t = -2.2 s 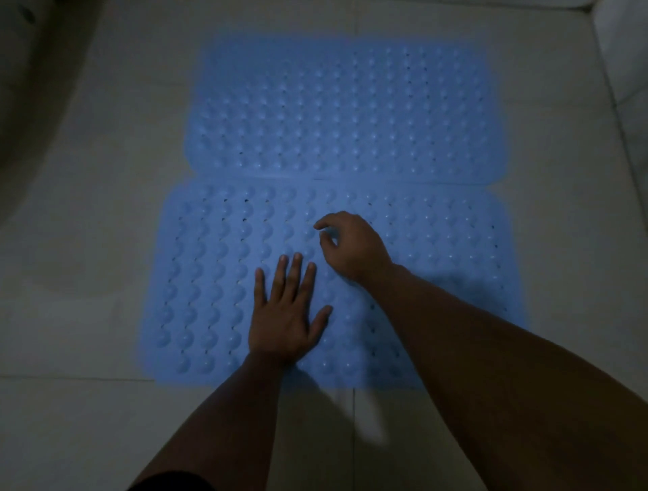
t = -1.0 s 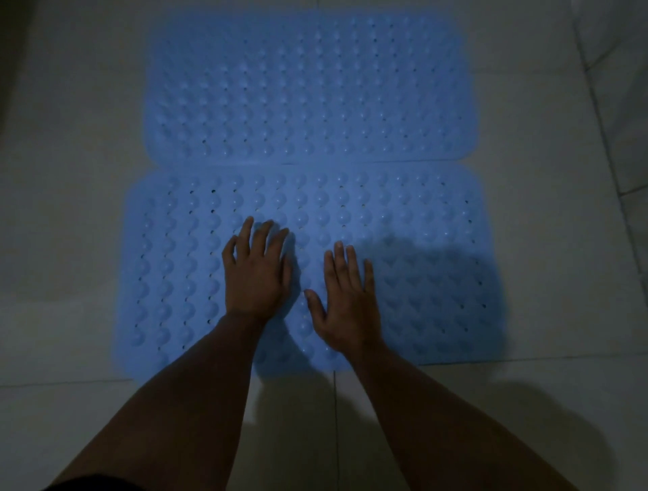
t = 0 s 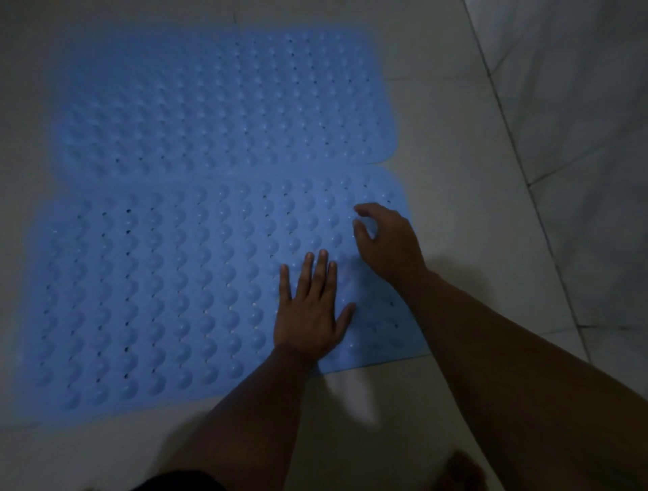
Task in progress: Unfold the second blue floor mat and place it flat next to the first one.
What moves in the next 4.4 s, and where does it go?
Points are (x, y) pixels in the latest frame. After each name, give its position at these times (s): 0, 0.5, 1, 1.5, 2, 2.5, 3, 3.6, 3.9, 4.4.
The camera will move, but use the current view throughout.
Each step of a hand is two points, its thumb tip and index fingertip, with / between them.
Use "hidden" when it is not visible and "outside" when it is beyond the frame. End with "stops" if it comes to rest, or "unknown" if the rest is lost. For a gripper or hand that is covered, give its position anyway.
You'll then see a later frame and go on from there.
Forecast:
left hand: (349, 304)/(327, 264) (345, 305)/(331, 261) (345, 280)/(340, 251) (340, 263)/(334, 237) (336, 270)/(331, 242) (339, 286)/(332, 258) (378, 320)/(357, 276) (288, 278)/(281, 264) (214, 297)/(205, 277) (203, 297)/(194, 273)
right hand: (359, 224)/(357, 212) (377, 229)/(379, 215) (357, 288)/(366, 255) (359, 274)/(365, 247) (369, 297)/(389, 265) (383, 286)/(385, 263) (403, 249)/(397, 242) (325, 266)/(318, 257) (239, 319)/(250, 285) (228, 330)/(246, 287)

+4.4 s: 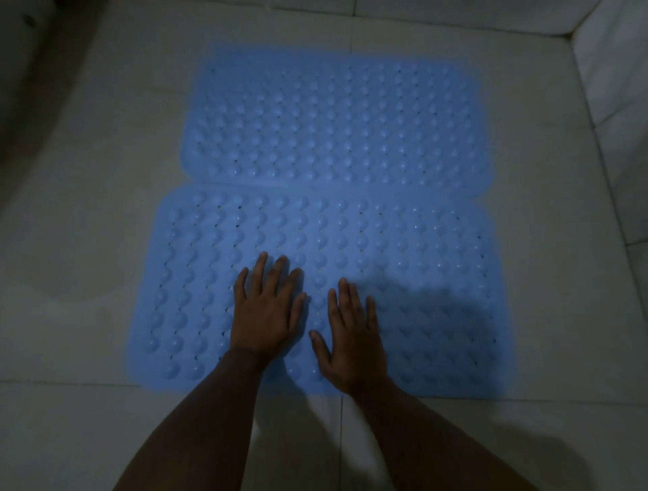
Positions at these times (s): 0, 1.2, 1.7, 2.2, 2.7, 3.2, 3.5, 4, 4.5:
left hand: (299, 295)/(290, 270) (340, 334)/(320, 288) (188, 304)/(189, 280) (173, 308)/(166, 281) (199, 312)/(193, 284) (239, 314)/(212, 276) (211, 307)/(204, 280) (79, 324)/(76, 302) (30, 287)/(25, 269)
right hand: (317, 331)/(335, 293) (348, 274)/(344, 266) (223, 316)/(229, 278) (193, 346)/(222, 293) (231, 270)/(224, 259) (237, 259)/(232, 255) (232, 266)/(233, 267) (124, 368)/(140, 311) (100, 361)/(130, 322)

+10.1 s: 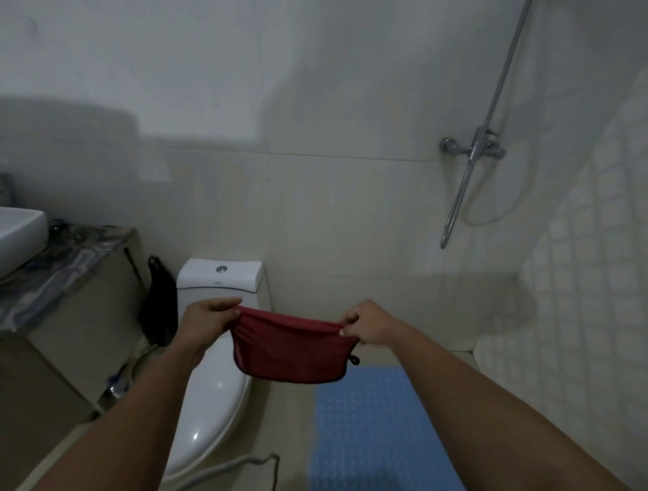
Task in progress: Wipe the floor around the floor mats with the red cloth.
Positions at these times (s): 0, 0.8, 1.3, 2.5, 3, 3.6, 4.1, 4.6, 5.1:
red cloth with black trim: (294, 347) (263, 309) (307, 296) (336, 406) (320, 457) outside (298, 455) (299, 417) (303, 416)
left hand: (238, 317)/(240, 303) (221, 267)/(214, 253) (292, 268)/(298, 261) (307, 391)/(306, 382) outside outside outside (301, 469)/(296, 461) (303, 434)/(293, 425)
right hand: (343, 335)/(337, 330) (287, 288)/(282, 298) (308, 269)/(308, 269) (340, 397)/(338, 410) (315, 450)/(318, 456) outside (304, 477)/(299, 464) (298, 430)/(296, 413) (301, 427)/(301, 411)

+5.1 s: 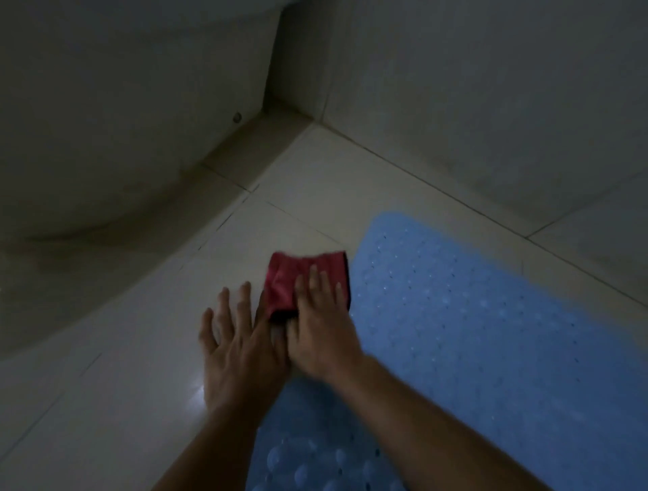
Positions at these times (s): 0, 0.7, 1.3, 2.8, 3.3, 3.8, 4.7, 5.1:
red cloth with black trim: (307, 282) (353, 208) (356, 196) (535, 268) (587, 283) outside outside outside
left hand: (285, 325)/(269, 289) (292, 316)/(270, 295) (395, 310)/(387, 271) (461, 342)/(447, 298) (501, 370)/(482, 325) (490, 364)/(475, 318) (530, 400)/(492, 322) outside
right hand: (288, 308)/(306, 269) (338, 224)/(349, 202) (339, 211)/(351, 191) (518, 279)/(525, 266) (561, 286)/(565, 273) outside outside outside

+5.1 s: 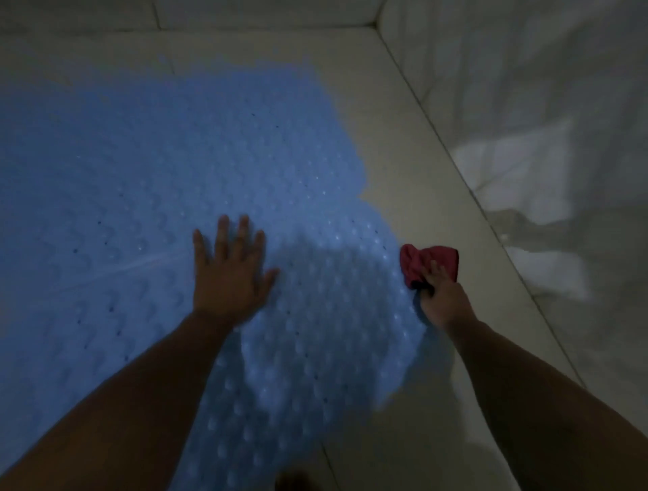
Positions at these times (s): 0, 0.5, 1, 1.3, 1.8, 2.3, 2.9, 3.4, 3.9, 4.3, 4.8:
red cloth with black trim: (428, 265) (435, 422) outside outside outside outside outside outside hidden hidden hidden
left hand: (274, 272)/(258, 236) (308, 348)/(291, 305) (176, 472)/(152, 439) outside/(85, 490) outside outside outside outside unknown
right hand: (423, 292)/(423, 268) (408, 459)/(422, 421) outside outside outside outside outside outside unknown

